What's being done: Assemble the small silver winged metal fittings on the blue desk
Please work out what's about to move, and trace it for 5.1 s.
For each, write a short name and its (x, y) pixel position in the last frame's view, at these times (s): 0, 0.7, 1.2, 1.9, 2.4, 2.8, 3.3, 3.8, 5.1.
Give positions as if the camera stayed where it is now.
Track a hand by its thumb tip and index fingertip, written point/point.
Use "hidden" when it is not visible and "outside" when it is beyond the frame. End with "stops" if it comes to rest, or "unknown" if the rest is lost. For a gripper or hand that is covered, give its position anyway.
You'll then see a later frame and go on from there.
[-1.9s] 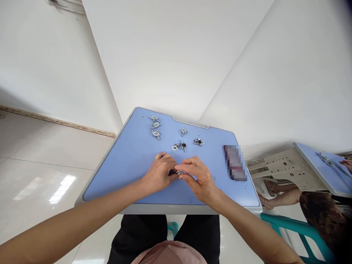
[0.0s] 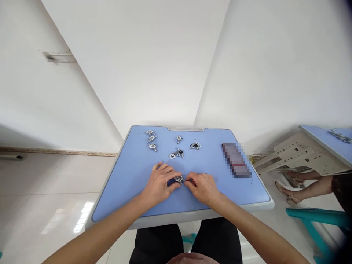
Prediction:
silver winged fitting with black center: (179, 180) (181, 179) (178, 168) (172, 168) stops
silver winged metal fitting: (152, 146) (152, 146) (152, 146) (153, 144) (168, 186) (186, 190) stops
small screwdriver with translucent handle: hidden hidden hidden (200, 162) (194, 166) (201, 185) (198, 186) (194, 187) (190, 180)
left hand: (178, 182)/(181, 177) (175, 174)/(177, 174) (169, 171)/(172, 169) (157, 146)/(153, 143) (167, 189)/(173, 181) (186, 194)/(189, 186) (187, 193)/(189, 188) stops
right hand: (186, 182)/(185, 182) (188, 181)/(188, 183) (185, 169)/(185, 172) (200, 151)/(197, 146) (194, 160)/(192, 155) (206, 183)/(200, 178) (203, 182)/(194, 181) (198, 186)/(188, 183) (193, 179)/(184, 176)

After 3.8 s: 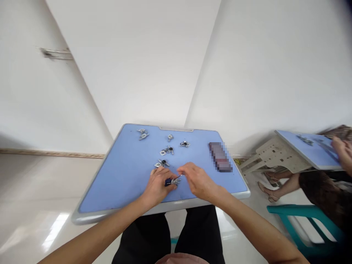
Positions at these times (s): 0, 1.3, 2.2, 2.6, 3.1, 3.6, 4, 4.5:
small screwdriver with translucent handle: (179, 176) (175, 171) (178, 170) (175, 172) (176, 169) (172, 170) (174, 167) (178, 170)
right hand: (182, 175)/(173, 173) (178, 169)/(170, 167) (179, 169)/(172, 165) (177, 170)/(170, 164) (176, 169)/(174, 162) (174, 169)/(165, 169) (175, 167)/(164, 163) (175, 168)/(171, 154)

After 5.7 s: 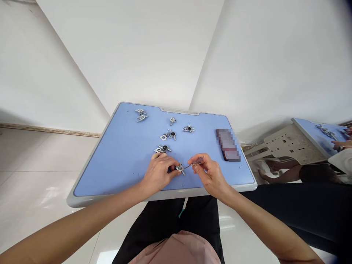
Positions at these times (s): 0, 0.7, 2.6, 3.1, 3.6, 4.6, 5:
small screwdriver with translucent handle: (194, 164) (186, 164) (184, 169) (183, 164) (193, 165) (191, 165) hidden
right hand: (194, 164)/(190, 162) (190, 164)/(179, 156) (181, 170)/(173, 167) (177, 172)/(179, 168) (187, 163)/(178, 159) (195, 163)/(184, 160) (198, 160)/(189, 160)

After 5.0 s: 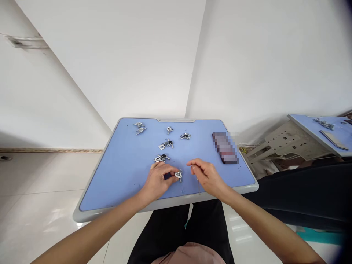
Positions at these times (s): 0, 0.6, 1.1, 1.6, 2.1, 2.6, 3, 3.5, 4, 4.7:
left hand: (178, 177)/(180, 175) (178, 176)/(177, 177) (178, 176)/(177, 176) (178, 175)/(178, 176) (178, 175)/(174, 178) (177, 175)/(174, 179) (177, 175)/(174, 179) (177, 175)/(175, 178) (177, 176)/(176, 176) (177, 175)/(176, 175)
right hand: (194, 165)/(186, 166) (180, 179)/(182, 176) (187, 163)/(184, 163) (176, 162)/(172, 159) (173, 165)/(170, 160) (175, 168)/(170, 167) (176, 170)/(168, 168) (176, 166)/(169, 166) (178, 166)/(165, 165) (183, 176)/(185, 176)

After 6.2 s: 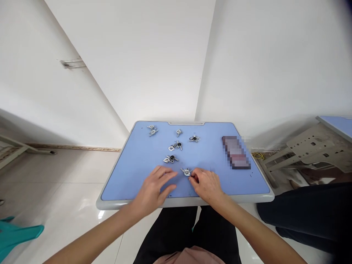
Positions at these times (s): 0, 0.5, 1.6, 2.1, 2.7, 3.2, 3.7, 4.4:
silver winged metal fitting: (186, 172) hidden hidden hidden hidden (146, 142) stops
silver winged metal fitting: (153, 132) (153, 132) (153, 132) (153, 132) (155, 130) (156, 134) (190, 178) (190, 179)
left hand: (175, 184)/(181, 175) (189, 197)/(194, 171) (161, 167)/(161, 172) (157, 143)/(156, 142) (157, 135)/(155, 131) (157, 138)/(158, 134) (189, 179)/(191, 178) (189, 180)/(190, 178)
right hand: (192, 177)/(193, 179) (189, 176)/(190, 179) (205, 171)/(201, 170) (205, 165)/(203, 166) (210, 180)/(204, 168) (214, 188)/(212, 176) (207, 171)/(204, 166) (199, 170)/(195, 167)

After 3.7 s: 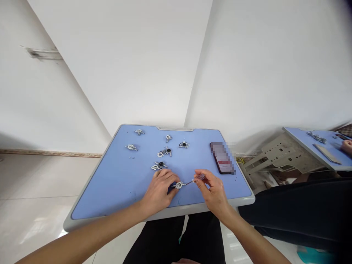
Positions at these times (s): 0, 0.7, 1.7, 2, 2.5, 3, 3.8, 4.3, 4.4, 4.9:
small screwdriver with translucent handle: (194, 180) (188, 178) (188, 176) (188, 177) (183, 178) (185, 176) (183, 176) (185, 177) stops
right hand: (196, 177)/(193, 172) (188, 176)/(184, 174) (190, 173)/(189, 173) (191, 175)/(188, 174) (194, 177)/(181, 177) (184, 174)/(182, 161) (185, 173)/(180, 170) (187, 172)/(181, 166) (186, 171)/(186, 156) (188, 172)/(180, 170)

